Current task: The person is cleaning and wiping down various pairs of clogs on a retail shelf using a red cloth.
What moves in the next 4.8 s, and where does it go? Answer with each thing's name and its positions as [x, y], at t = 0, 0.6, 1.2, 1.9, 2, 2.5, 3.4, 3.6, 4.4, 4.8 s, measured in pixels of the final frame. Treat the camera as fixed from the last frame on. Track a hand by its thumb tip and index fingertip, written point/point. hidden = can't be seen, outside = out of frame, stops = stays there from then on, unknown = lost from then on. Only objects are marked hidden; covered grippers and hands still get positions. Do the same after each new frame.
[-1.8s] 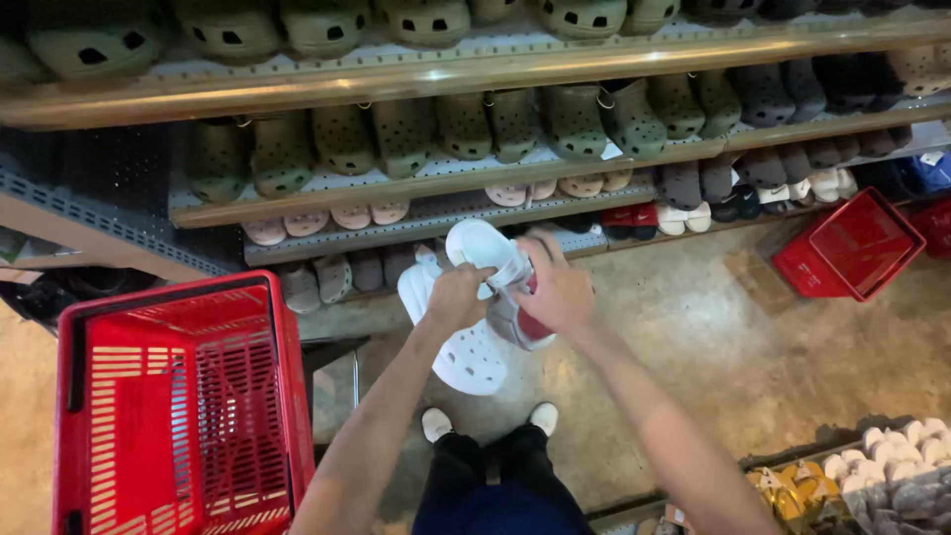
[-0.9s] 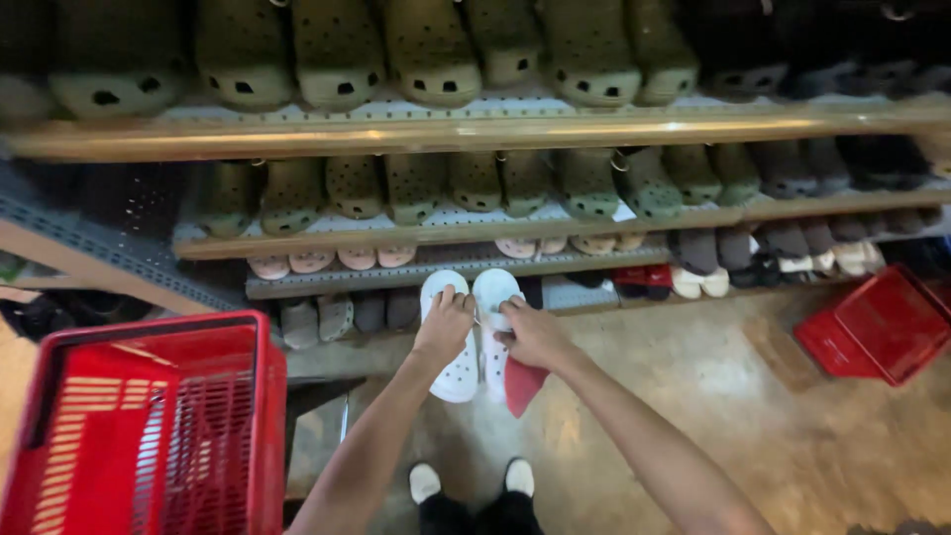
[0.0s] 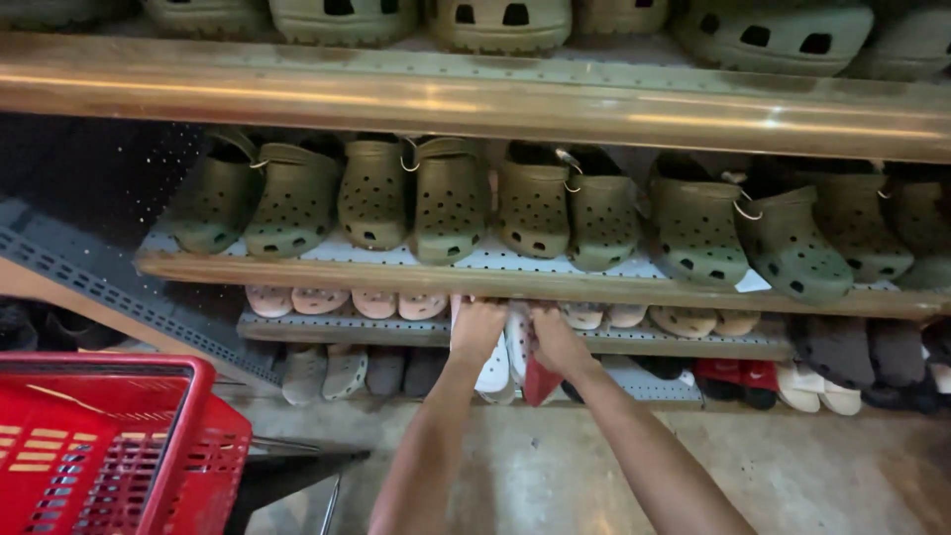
pair of white clogs: [499, 345] [493, 304] [495, 300] [492, 297] [488, 288] stops
red cloth: [539, 380] [520, 390] [505, 367] [509, 372] [507, 374] [526, 379] [614, 443] [527, 409] [337, 223] [340, 213]
pair of olive green clogs: [257, 201] [257, 201] [257, 201] [257, 201] [257, 201] [257, 201] [257, 201] [257, 201] [277, 192] [273, 200]
left hand: [489, 311]/[497, 308] [495, 344]/[453, 306] [490, 324]/[460, 285] [499, 329]/[460, 304] [499, 331]/[462, 302] [534, 347]/[527, 333] [546, 441]/[535, 435] [450, 405]/[455, 402] [278, 247]/[273, 238] [276, 237]/[270, 255]
right hand: [534, 341]/[534, 312] [518, 354]/[530, 307] [508, 334]/[535, 298] [504, 333]/[523, 316] [502, 335]/[528, 308] [522, 338]/[522, 323] [645, 458]/[647, 424] [552, 426]/[565, 373] [288, 219]/[366, 213] [309, 231]/[379, 221]

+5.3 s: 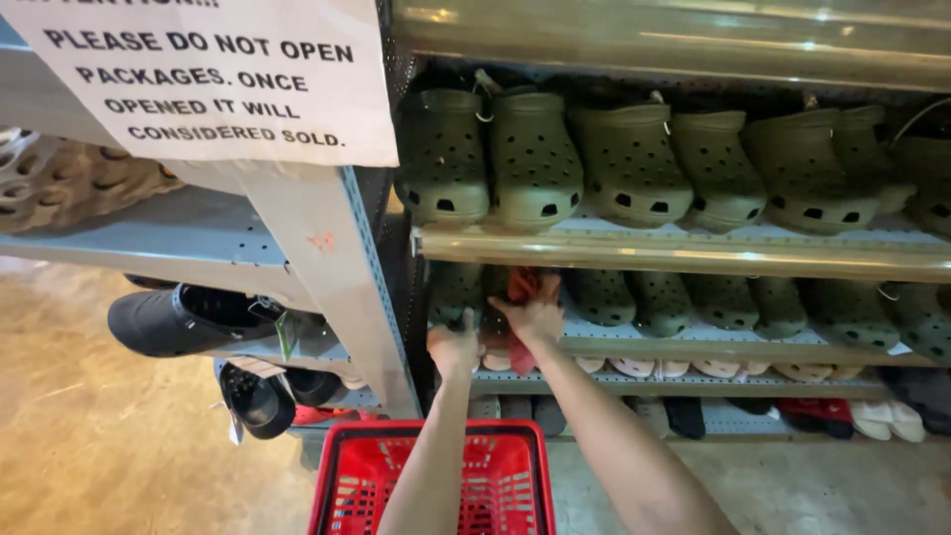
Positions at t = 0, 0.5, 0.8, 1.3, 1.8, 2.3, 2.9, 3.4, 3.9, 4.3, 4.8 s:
red cloth: [523, 305] [515, 307] [510, 308] [562, 329] [635, 336] [612, 330] [633, 336] [726, 351] [719, 351] [685, 346] [793, 344]
pair of olive green clogs: [633, 300] [633, 300] [633, 300] [633, 300] [626, 282] [597, 285] stops
pair of olive green clogs: [746, 303] [746, 303] [746, 303] [746, 303] [746, 303] [746, 303] [746, 303] [735, 289] [730, 301] [691, 298] [707, 288]
left hand: [469, 316]/[465, 339] [465, 315]/[455, 332] [467, 309]/[447, 327] [509, 322]/[495, 332] [638, 294]/[621, 318] [565, 308]/[550, 316] [589, 310]/[591, 334] [697, 312]/[687, 326] [681, 316]/[679, 332] [649, 314]/[644, 334] [740, 344]/[734, 344]
right hand: [488, 300]/[549, 277] [493, 314]/[523, 282] [493, 314]/[523, 286] [559, 325]/[576, 308] [641, 298]/[661, 305] [621, 300]/[629, 302] [645, 304]/[656, 311] [737, 314]/[742, 324] [730, 312]/[734, 320] [695, 311]/[698, 322] [818, 322]/[824, 331]

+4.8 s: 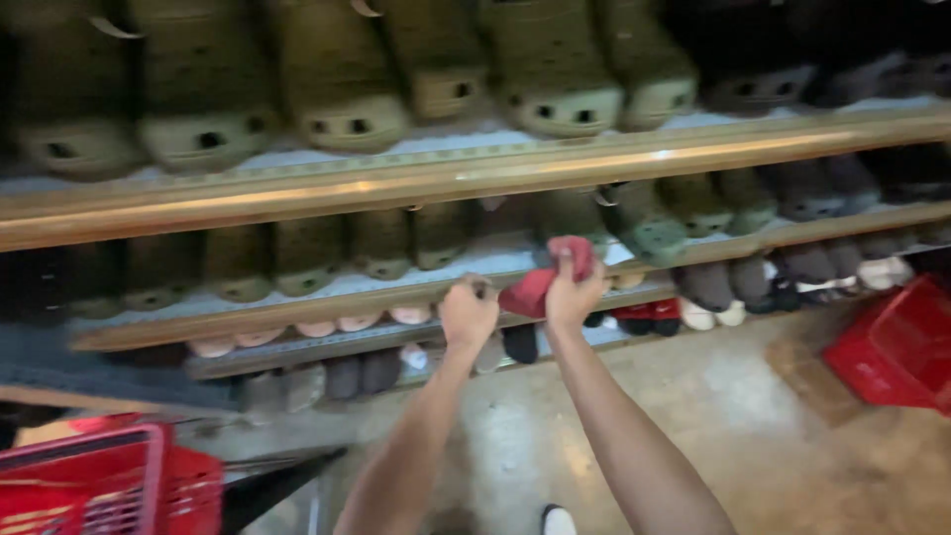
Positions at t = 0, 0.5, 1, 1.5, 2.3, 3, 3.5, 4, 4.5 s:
red cloth: [544, 279] [624, 268] [557, 275] [549, 274] [550, 275] [551, 268] [541, 273] [554, 282] [683, 254]
pair of olive green clogs: [609, 224] [607, 210] [543, 221] [531, 226] [534, 226] [532, 219] stops
left hand: [488, 289]/[489, 288] [577, 231]/[565, 262] [508, 235]/[499, 258] [526, 245]/[516, 264] [505, 238]/[501, 255] [493, 227]/[479, 242] [505, 234]/[492, 254] [514, 235]/[476, 259] [623, 266]/[618, 263]
right hand: [563, 252]/[576, 259] [630, 217]/[645, 236] [551, 224]/[561, 241] [544, 222]/[551, 228] [556, 242]/[576, 237] [560, 229]/[574, 229] [548, 235]/[568, 229] [544, 241]/[562, 235] [698, 222]/[722, 226]

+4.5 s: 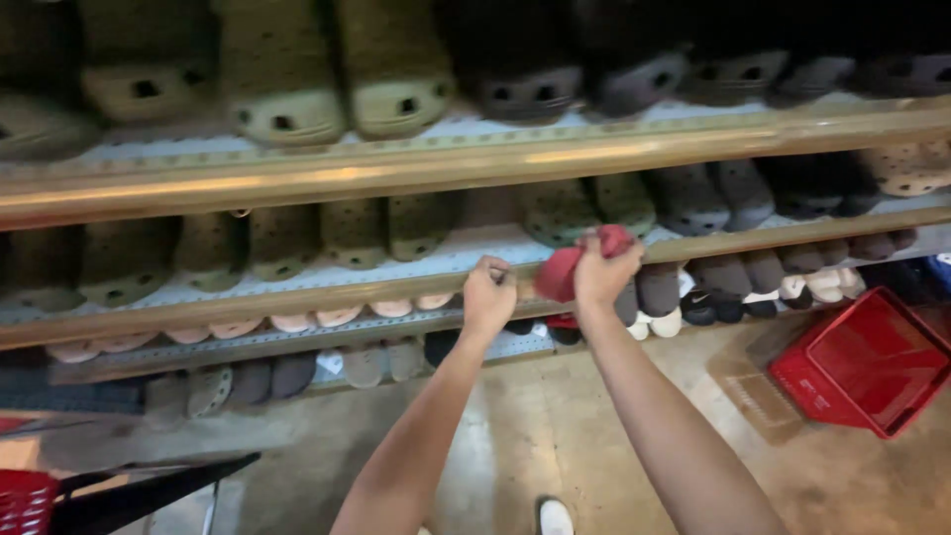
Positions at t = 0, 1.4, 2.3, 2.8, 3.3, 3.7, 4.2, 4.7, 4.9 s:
red cloth: [569, 266] [547, 267] [741, 249] [711, 249] [780, 230] [839, 225] [800, 225] [838, 228] [889, 202]
pair of olive green clogs: [587, 208] [518, 210] [551, 214] stops
pair of gray clogs: [713, 196] [713, 196] [725, 183] [725, 185] [764, 192] stops
pair of black clogs: [820, 186] [820, 186] [820, 186] [820, 186] [820, 186] [830, 168] [795, 178] [839, 175] [829, 177]
left hand: [511, 275]/[509, 272] [479, 227]/[460, 250] [677, 196]/[649, 212] [666, 198]/[631, 207] [697, 201]/[665, 196] [813, 191]/[776, 210] [759, 190]/[726, 210] [801, 208]/[762, 206] [873, 220]/[866, 202]
right hand: [584, 233]/[607, 238] [541, 219]/[548, 216] [750, 182]/[766, 179] [708, 193]/[718, 184] [794, 184]/[794, 185] [858, 174]/[850, 187] [816, 181]/[818, 180] [842, 185]/[831, 193] [926, 166]/[937, 153]

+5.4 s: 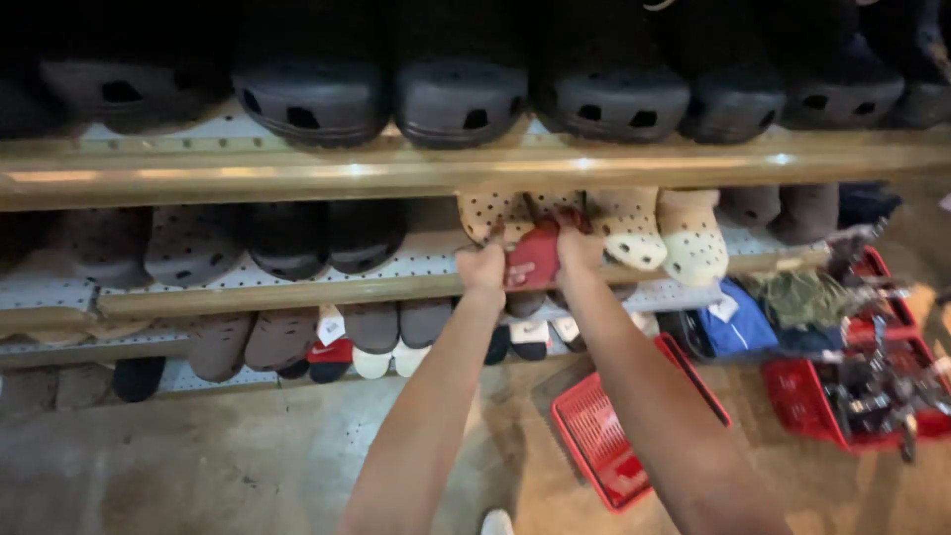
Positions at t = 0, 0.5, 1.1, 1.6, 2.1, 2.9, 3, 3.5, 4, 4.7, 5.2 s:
red cloth: [535, 260] [525, 273] [728, 290] [698, 313] [654, 512] outside [299, 514] outside outside outside outside
pair of tan clogs: [517, 217] [495, 228] [494, 208] stops
pair of cream clogs: [658, 232] [658, 232] [658, 232] [671, 234] [600, 412] outside outside outside outside [245, 504] outside
left hand: [522, 227]/[510, 245] [467, 234]/[467, 262] [668, 242]/[652, 249] [665, 217]/[649, 191] [599, 442]/[581, 425] outside outside outside outside [209, 532]/[220, 524] outside
right hand: [559, 207]/[579, 225] [519, 228]/[545, 228] [722, 268]/[758, 250] [714, 273]/[717, 271] [650, 468]/[677, 433] outside/[373, 534] outside outside outside outside outside

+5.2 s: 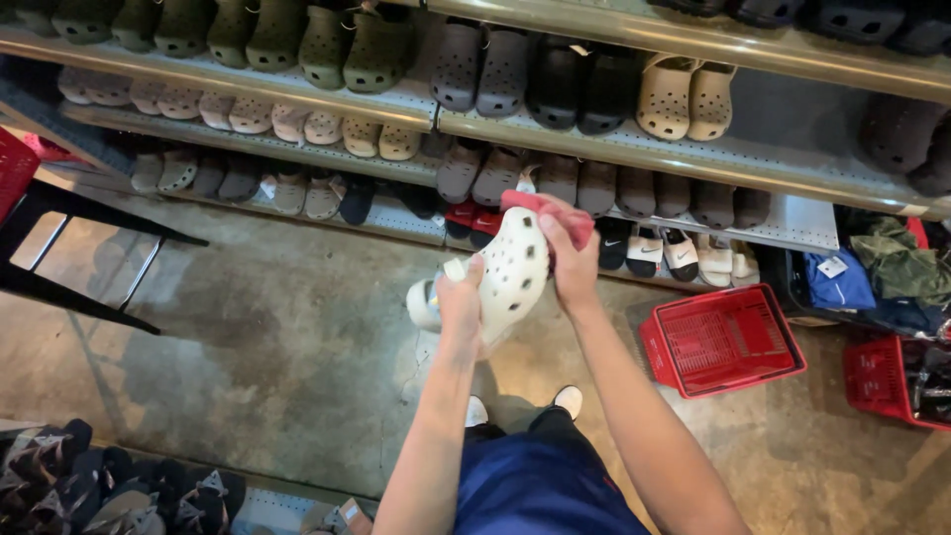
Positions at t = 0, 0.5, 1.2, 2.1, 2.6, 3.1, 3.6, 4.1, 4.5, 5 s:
red cloth: [550, 215] [549, 246] [492, 270] [479, 247] [531, 290] [546, 274] [553, 263] [544, 246] [501, 281] [496, 295]
pair of cream clogs: [490, 279] [508, 280] [497, 277] [472, 271] [454, 270] [498, 234] [499, 235] [504, 234] [489, 215] [492, 207]
left hand: [482, 256]/[469, 265] [474, 243]/[474, 263] [459, 232]/[476, 234] [450, 232]/[462, 221] [396, 228]/[416, 210] [453, 238]/[452, 252] [509, 261]/[519, 267] [510, 263]/[516, 263] [482, 250]/[485, 244] [463, 242]/[465, 242]
right hand: [541, 215]/[538, 212] [526, 245]/[539, 259] [487, 296]/[482, 256] [476, 261]/[472, 232] [507, 307]/[517, 289] [481, 299]/[526, 246] [522, 270]/[532, 253] [535, 255]/[541, 214] [492, 293]/[485, 258] [481, 301]/[466, 270]

